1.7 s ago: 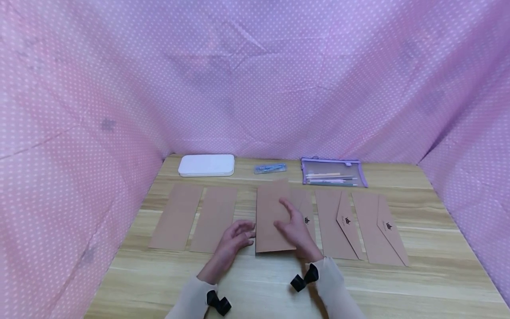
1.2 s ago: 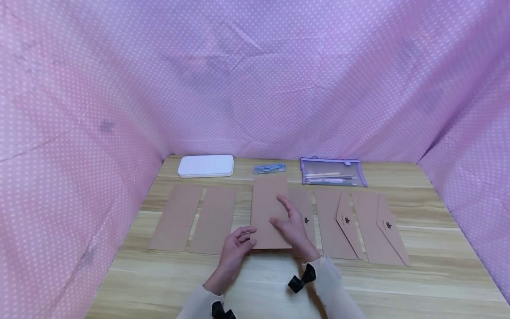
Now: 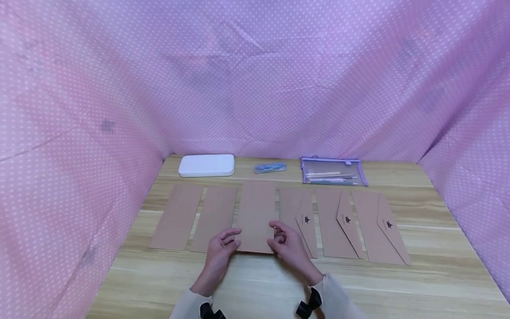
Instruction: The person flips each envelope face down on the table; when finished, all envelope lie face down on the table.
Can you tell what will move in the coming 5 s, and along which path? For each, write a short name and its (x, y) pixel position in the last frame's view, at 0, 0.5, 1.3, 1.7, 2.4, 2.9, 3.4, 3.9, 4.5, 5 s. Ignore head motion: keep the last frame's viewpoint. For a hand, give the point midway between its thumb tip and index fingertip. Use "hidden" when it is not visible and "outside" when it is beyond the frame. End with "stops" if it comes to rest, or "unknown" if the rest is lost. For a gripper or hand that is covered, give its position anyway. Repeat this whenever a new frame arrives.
left hand: (238, 239) (231, 240) (227, 239) (229, 239) (253, 225) (271, 225) (278, 223) (274, 221) (270, 216) (268, 213)
right hand: (267, 236) (264, 237) (263, 240) (263, 242) (294, 226) (309, 225) (305, 235) (305, 237) (304, 236) (303, 219)

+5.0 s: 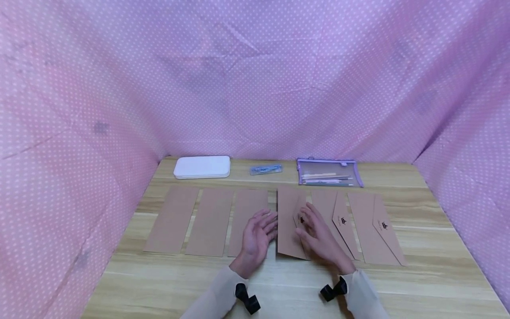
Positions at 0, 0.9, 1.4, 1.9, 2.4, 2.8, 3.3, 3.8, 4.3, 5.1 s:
brown kraft envelope: (293, 222) (292, 224) (297, 224) (304, 223) (308, 225) (310, 224) (306, 220) (303, 219) (293, 216) (290, 223)
left hand: (264, 215) (274, 217) (283, 223) (287, 227) (288, 229) (287, 233) (288, 242) (288, 244) (279, 240) (272, 245)
right hand: (298, 221) (296, 215) (301, 214) (306, 213) (308, 217) (313, 218) (311, 214) (308, 215) (307, 231) (304, 243)

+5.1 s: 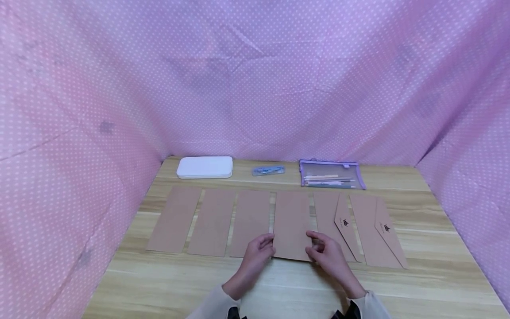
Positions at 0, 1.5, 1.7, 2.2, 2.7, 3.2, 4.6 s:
left hand: (274, 246) (276, 238) (287, 235) (318, 232) (329, 229) (327, 227) (318, 219)
right hand: (306, 244) (313, 237) (331, 227) (356, 224) (350, 234) (348, 236) (342, 235)

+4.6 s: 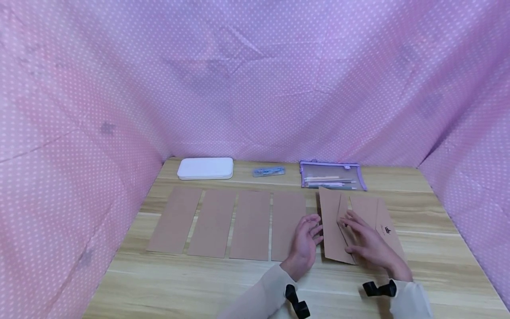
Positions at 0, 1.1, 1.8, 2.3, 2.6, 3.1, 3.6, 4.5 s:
brown kraft envelope: (337, 225) (348, 226) (352, 227) (355, 232) (357, 231) (354, 222) (352, 221) (340, 222)
left hand: (318, 221) (336, 231) (336, 234) (336, 236) (336, 235) (337, 240) (336, 242) (328, 246)
right hand: (343, 237) (355, 214) (361, 213) (356, 220) (358, 224) (359, 217) (356, 215) (357, 236)

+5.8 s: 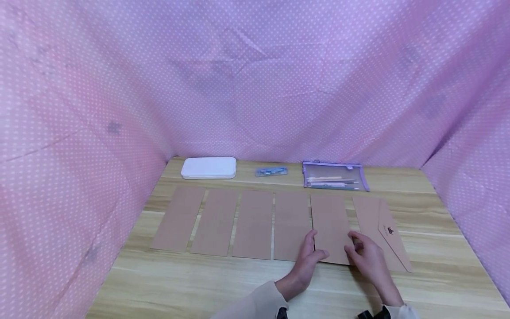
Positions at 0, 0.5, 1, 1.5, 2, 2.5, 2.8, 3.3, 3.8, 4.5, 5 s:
left hand: (322, 243) (323, 243) (327, 236) (356, 236) (370, 236) (375, 237) (377, 236) (369, 232) (368, 230) (374, 226) (388, 235)
right hand: (349, 243) (347, 244) (355, 244) (394, 236) (398, 239) (392, 240) (391, 240) (391, 240) (392, 240) (400, 225) (405, 222)

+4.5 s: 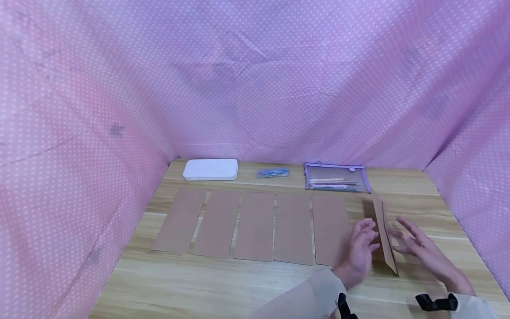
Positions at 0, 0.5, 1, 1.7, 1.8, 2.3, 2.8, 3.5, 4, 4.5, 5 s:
brown kraft envelope: (385, 235) (391, 232) (400, 234) (401, 235) (401, 236) (407, 236) (402, 230) (392, 224) (387, 225) (383, 230) (381, 233)
left hand: (376, 229) (391, 237) (400, 246) (391, 249) (392, 250) (387, 252) (389, 255) (382, 252) (380, 248) stops
right hand: (403, 227) (408, 224) (416, 225) (412, 225) (410, 227) (416, 229) (416, 225) (416, 235) (411, 243) (405, 247) (404, 249)

